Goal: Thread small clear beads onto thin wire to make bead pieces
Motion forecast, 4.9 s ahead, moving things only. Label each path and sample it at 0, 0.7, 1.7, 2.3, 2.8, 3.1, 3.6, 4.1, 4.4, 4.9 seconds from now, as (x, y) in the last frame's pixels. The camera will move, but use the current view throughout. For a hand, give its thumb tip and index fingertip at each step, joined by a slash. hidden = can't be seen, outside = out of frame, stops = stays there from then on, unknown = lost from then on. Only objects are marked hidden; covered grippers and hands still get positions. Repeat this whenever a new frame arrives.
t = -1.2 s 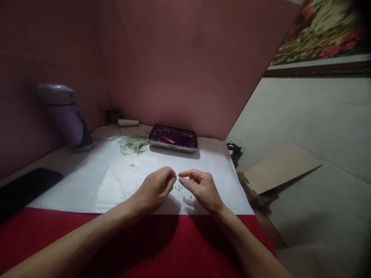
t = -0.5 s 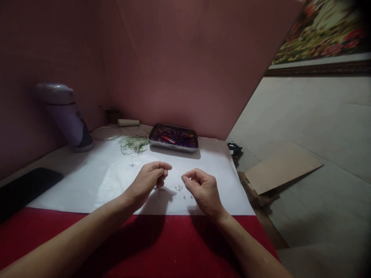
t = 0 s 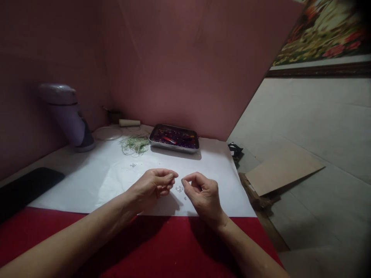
left hand: (176, 177)/(177, 177) (177, 181)/(177, 179) (177, 180)/(176, 178) (176, 181)/(176, 178) (176, 181)/(176, 179) (177, 182)/(176, 180) (178, 183)/(177, 180) (178, 179)/(174, 182) (176, 175)/(171, 179) (155, 148)/(148, 157)
right hand: (185, 183)/(185, 187) (183, 185)/(182, 189) (184, 185)/(183, 189) (183, 185)/(183, 189) (183, 185)/(183, 190) (184, 185)/(183, 189) (182, 185)/(182, 189) (180, 185)/(177, 187) (183, 181)/(182, 180) (226, 164)/(224, 162)

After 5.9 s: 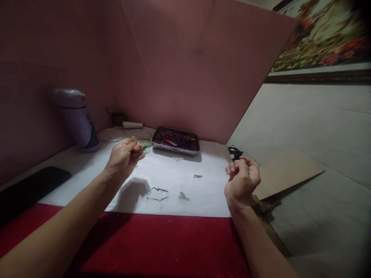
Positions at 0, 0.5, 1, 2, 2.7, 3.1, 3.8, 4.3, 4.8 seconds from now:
clear bead piece on thin wire: (178, 159) (177, 161) (176, 163) (175, 183) hidden hidden (180, 181) stops
left hand: (139, 139)/(133, 146) (141, 140)/(135, 146) (140, 143)/(135, 147) (158, 154)/(151, 159) (178, 178)/(175, 182) (178, 179)/(176, 183) (179, 182)/(179, 184) (176, 179)/(178, 179) (178, 180)/(176, 177)
right hand: (240, 159)/(244, 159) (238, 160)/(243, 159) (236, 160)/(239, 160) (224, 162)/(226, 161) (184, 181)/(179, 179) (179, 183)/(181, 187) (187, 180)/(188, 184) (187, 182)/(186, 186) (184, 183)/(184, 189)

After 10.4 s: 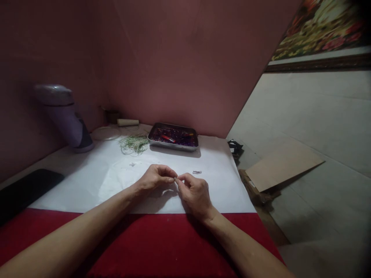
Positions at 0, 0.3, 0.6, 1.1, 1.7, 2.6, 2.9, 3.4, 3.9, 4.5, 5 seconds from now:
clear bead piece on thin wire: (175, 181) (176, 181) (177, 179) (175, 182) (172, 181) (172, 183) (170, 183) (172, 180) (174, 162) (169, 159) (167, 168)
left hand: (175, 181)/(176, 177) (176, 182)/(177, 177) (176, 181)/(178, 175) (175, 176)/(176, 178) (174, 173)/(172, 176) (172, 174)/(172, 176) (167, 163)/(166, 165) (153, 146)/(147, 150) (143, 141)/(139, 143) (146, 146)/(139, 147) (158, 161)/(153, 162)
right hand: (179, 180)/(177, 183) (180, 178)/(177, 182) (180, 177)/(179, 181) (180, 177)/(178, 182) (179, 178)/(178, 183) (179, 178)/(179, 183) (182, 175)/(184, 172) (214, 161)/(210, 158) (225, 158)/(220, 153) (211, 157)/(206, 154) (197, 167)/(193, 168)

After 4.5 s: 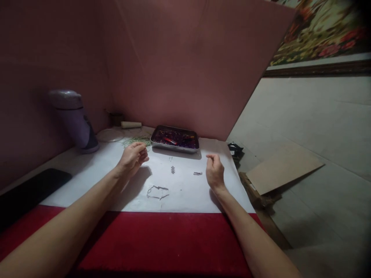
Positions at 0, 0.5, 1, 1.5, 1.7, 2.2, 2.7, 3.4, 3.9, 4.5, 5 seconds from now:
clear bead piece on thin wire: (171, 160) (169, 168) stops
left hand: (150, 147)/(144, 148) (161, 162)/(156, 163) (165, 170)/(166, 166) (166, 166)/(163, 167) (166, 163)/(163, 166) (165, 161)/(161, 165) (164, 163)/(162, 166) (162, 161)/(162, 163) (159, 157)/(158, 158) (171, 173)/(170, 174) (171, 172)/(171, 173)
right hand: (211, 159)/(207, 156) (198, 168)/(194, 169) (187, 175)/(185, 177) (186, 177)/(184, 180) (186, 175)/(185, 178) (187, 175)/(186, 179) (187, 175)/(186, 178) (187, 177)/(186, 180) stops

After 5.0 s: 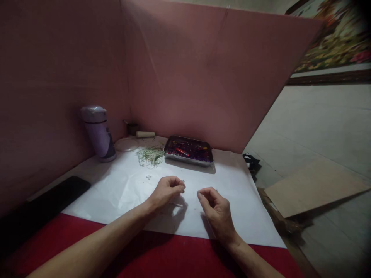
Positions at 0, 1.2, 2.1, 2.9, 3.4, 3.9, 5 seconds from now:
left hand: (186, 188)/(186, 189) (150, 177)/(150, 174) (189, 194)/(187, 192) (191, 187)/(187, 194) (192, 193)/(191, 191) (192, 194)/(193, 191) (192, 196)/(194, 194)
right hand: (200, 195)/(199, 199) (203, 193)/(202, 196) (204, 194)/(202, 187) (198, 199)/(196, 201) stops

